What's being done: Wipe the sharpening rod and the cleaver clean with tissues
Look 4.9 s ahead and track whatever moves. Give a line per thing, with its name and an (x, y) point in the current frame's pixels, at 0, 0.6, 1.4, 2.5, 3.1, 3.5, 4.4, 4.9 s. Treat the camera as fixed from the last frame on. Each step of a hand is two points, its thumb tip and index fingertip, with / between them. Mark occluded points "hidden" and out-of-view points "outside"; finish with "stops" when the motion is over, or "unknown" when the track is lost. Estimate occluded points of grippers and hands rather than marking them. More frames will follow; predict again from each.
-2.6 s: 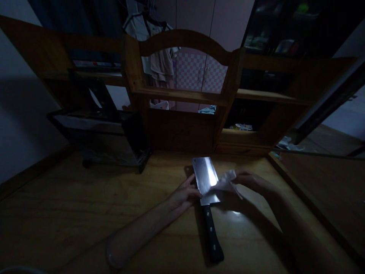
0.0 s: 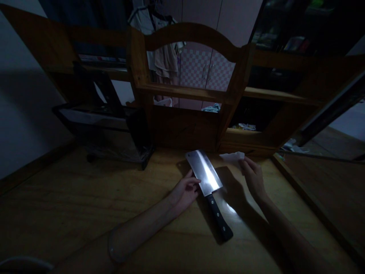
white folded tissue: (233, 158) (226, 158) (210, 169) (205, 181) (216, 175) (221, 173) (208, 183) (218, 178)
left hand: (201, 182)/(201, 168) (200, 179)/(201, 168) (194, 171)/(200, 171) (196, 176)/(199, 171) (197, 178)/(198, 170) (196, 179)/(197, 171) (196, 180)/(197, 171) (196, 179)/(195, 174)
right hand: (241, 160)/(238, 167) (232, 164)/(226, 160) (213, 179)/(205, 170) (211, 191)/(198, 181) (219, 186)/(208, 179) (224, 181)/(213, 174) (217, 197)/(198, 187) (220, 192)/(207, 184)

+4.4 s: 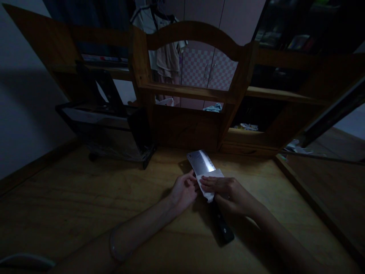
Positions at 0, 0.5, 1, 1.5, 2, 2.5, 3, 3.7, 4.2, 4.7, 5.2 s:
white folded tissue: (209, 183) (220, 178) (224, 179) (213, 184) (210, 187) (217, 183) (224, 180) (219, 185) (219, 185) (224, 180) (226, 179)
right hand: (218, 197)/(199, 187) (221, 192)/(208, 185) (221, 189)/(214, 186) (219, 196)/(204, 192) (218, 199)/(202, 195) (224, 192)/(213, 194) (226, 189)/(214, 186) (224, 195)/(210, 194) (224, 197)/(210, 195) (227, 191)/(214, 187) (230, 189)/(216, 184)

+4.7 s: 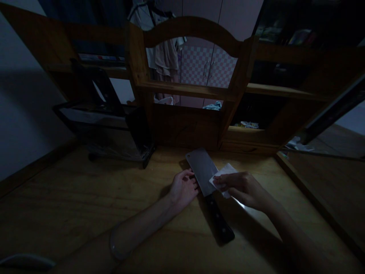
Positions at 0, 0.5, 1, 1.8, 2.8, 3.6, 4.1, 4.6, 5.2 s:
steel cleaver with black handle: (208, 187) (208, 187) (209, 188) (208, 189) (211, 191) (212, 197) (212, 198) stops
white folded tissue: (225, 179) (227, 178) (230, 176) (208, 175) (214, 167) (203, 181) (206, 183) (207, 174) (221, 162)
left hand: (194, 175)/(194, 172) (195, 175)/(195, 171) (195, 175)/(194, 171) (195, 174)/(197, 171) (197, 174)/(199, 172) (198, 167)/(211, 169) (196, 166)/(210, 171) (197, 166)/(209, 172) (198, 167)/(209, 175)
right hand: (228, 190)/(214, 186) (230, 188)/(216, 182) (232, 185)/(219, 183) (218, 185)/(205, 174) (218, 177)/(209, 165) (212, 195)/(197, 185) (215, 195)/(202, 188) (211, 185)/(201, 175) (225, 169)/(221, 162)

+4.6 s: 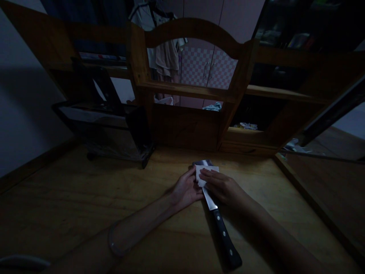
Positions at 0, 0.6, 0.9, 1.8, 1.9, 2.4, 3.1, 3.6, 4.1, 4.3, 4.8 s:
steel cleaver with black handle: (212, 202) (213, 200) (212, 201) (213, 204) (213, 205) (215, 204) (215, 205) (216, 210) stops
white folded tissue: (206, 174) (220, 163) (204, 173) (201, 170) (201, 170) (208, 167) (205, 169) (210, 166) (219, 165) (218, 164) (209, 167)
left hand: (196, 166)/(208, 173) (197, 168)/(208, 175) (201, 185)/(203, 179) (205, 193)/(209, 177) (204, 193)/(208, 177) (205, 194)/(210, 177) (205, 193)/(210, 177) (210, 197)/(214, 182) (212, 196)/(214, 180) (211, 197)/(213, 179) (214, 199)/(213, 180)
right hand: (210, 186)/(200, 175) (224, 170)/(220, 163) (210, 184)/(200, 173) (209, 181)/(196, 170) (209, 180)/(197, 170) (217, 176)/(205, 164) (214, 178)/(203, 168) (215, 175)/(206, 164) (221, 172)/(215, 163) (220, 172)/(214, 163) (213, 178)/(203, 167)

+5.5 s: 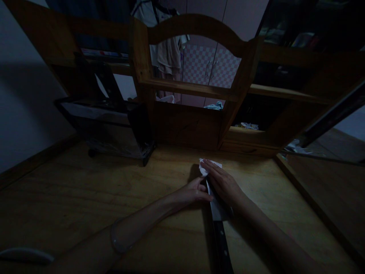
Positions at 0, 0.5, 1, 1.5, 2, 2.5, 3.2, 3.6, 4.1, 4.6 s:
white folded tissue: (209, 167) (209, 168) (208, 169) (215, 165) (215, 164) (215, 165) (207, 172) (212, 171) (217, 169) (211, 171)
left hand: (215, 199)/(214, 179) (214, 199)/(213, 181) (211, 198)/(212, 179) (209, 196)/(212, 176) (209, 196)/(212, 177) (208, 196)/(211, 176) (206, 194)/(211, 175) (208, 193)/(212, 174) (208, 189)/(211, 176) (206, 173)/(209, 178)
right hand: (211, 177)/(202, 164) (212, 178)/(201, 165) (210, 180)/(200, 169) (218, 174)/(208, 165) (221, 171)/(214, 159) (217, 175)/(208, 163) (212, 184)/(199, 173) (218, 182)/(205, 172) (221, 178)/(213, 169) (216, 183)/(204, 171)

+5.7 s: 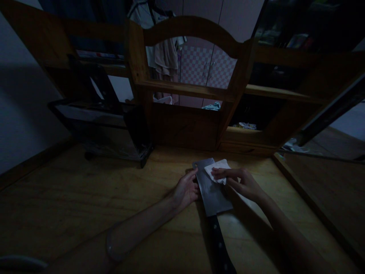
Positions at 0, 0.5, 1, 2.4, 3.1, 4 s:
white folded tissue: (217, 171) (217, 162) (210, 168) (210, 166) (213, 168) (214, 173)
right hand: (227, 180)/(215, 178) (225, 169)/(217, 159) (220, 177)/(209, 170) (219, 174)/(210, 165) (219, 174)/(213, 167) (219, 176)/(213, 174)

